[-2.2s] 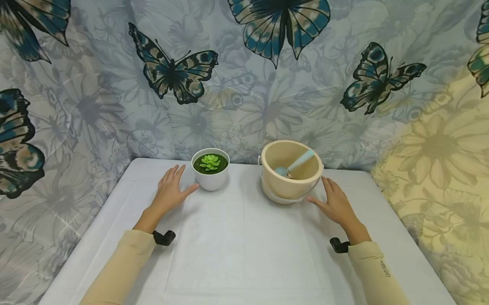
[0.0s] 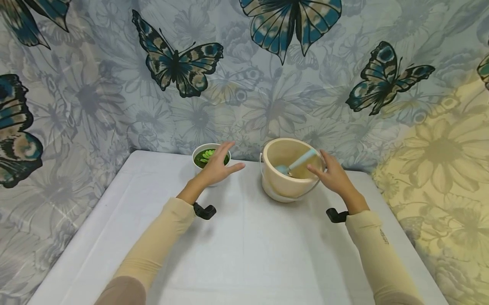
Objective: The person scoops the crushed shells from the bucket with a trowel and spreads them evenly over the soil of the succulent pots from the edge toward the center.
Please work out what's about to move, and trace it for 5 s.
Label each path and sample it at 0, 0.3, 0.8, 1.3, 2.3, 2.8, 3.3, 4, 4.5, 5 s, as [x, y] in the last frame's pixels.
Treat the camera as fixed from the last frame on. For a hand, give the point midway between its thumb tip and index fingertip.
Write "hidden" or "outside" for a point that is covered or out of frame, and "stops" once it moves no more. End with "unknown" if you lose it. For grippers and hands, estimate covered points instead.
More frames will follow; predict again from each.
light blue trowel: [297, 163] [297, 163] [297, 163] [297, 163] [297, 162] [291, 158] [287, 157] [291, 155] [297, 157] [299, 158]
left hand: [247, 152] [253, 152] [262, 154] [271, 155] [279, 159] stops
right hand: [323, 157] [322, 154] [320, 152] [320, 150] [320, 151] [309, 145] [297, 146] [299, 148] [302, 153] [304, 154]

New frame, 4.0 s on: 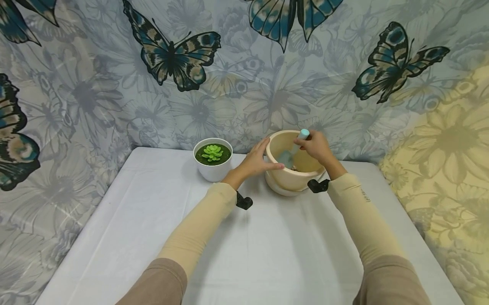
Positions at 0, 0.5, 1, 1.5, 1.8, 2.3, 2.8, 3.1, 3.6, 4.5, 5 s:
light blue trowel: [295, 148] [301, 150] [303, 152] [301, 154] [303, 155] [296, 152] [294, 152] [295, 152] [296, 153] [299, 148] [300, 147]
right hand: [303, 141] [306, 146] [308, 147] [310, 144] [314, 144] [307, 142] [304, 143] [306, 142] [308, 143] [318, 135] [321, 133]

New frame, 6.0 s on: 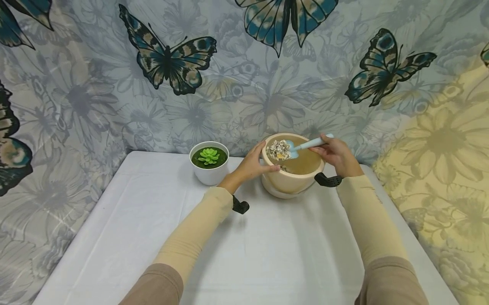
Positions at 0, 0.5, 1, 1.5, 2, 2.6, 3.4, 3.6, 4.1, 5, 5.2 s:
light blue trowel: [303, 146] [305, 146] [306, 146] [305, 146] [305, 145] [305, 143] [291, 137] [288, 136] [276, 135] [259, 135] [255, 135]
left hand: [279, 153] [278, 153] [277, 154] [276, 155] [275, 155] [273, 155] [263, 147] [258, 145] [245, 142] [226, 140] [224, 140]
right hand: [327, 135] [331, 134] [334, 135] [333, 135] [334, 134] [332, 131] [318, 126] [316, 125] [303, 124] [285, 123] [282, 123]

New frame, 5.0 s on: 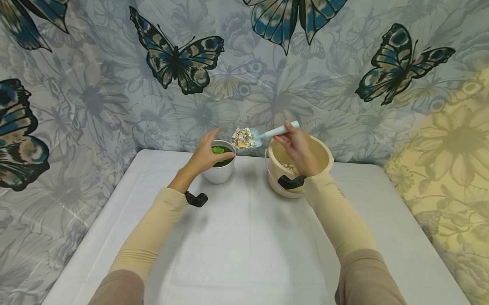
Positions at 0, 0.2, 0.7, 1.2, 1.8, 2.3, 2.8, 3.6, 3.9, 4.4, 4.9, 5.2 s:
light blue trowel: [266, 135] [262, 135] [255, 134] [248, 136] [239, 138] [236, 140] [235, 142] [232, 142] stops
right hand: [292, 122] [289, 122] [280, 121] [272, 123] [262, 124] [259, 126] [256, 128] [250, 128] stops

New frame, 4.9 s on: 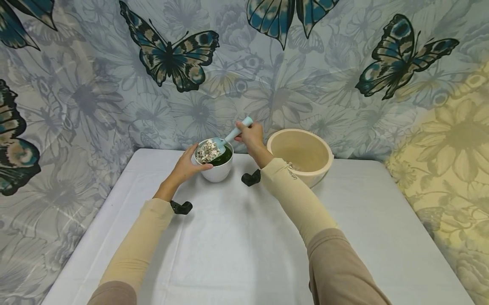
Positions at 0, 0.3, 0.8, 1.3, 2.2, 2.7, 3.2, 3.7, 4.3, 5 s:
right hand: [244, 122] [244, 123] [244, 124] [243, 124] [240, 128] [239, 127] [240, 125] [238, 127] [233, 127] [230, 127]

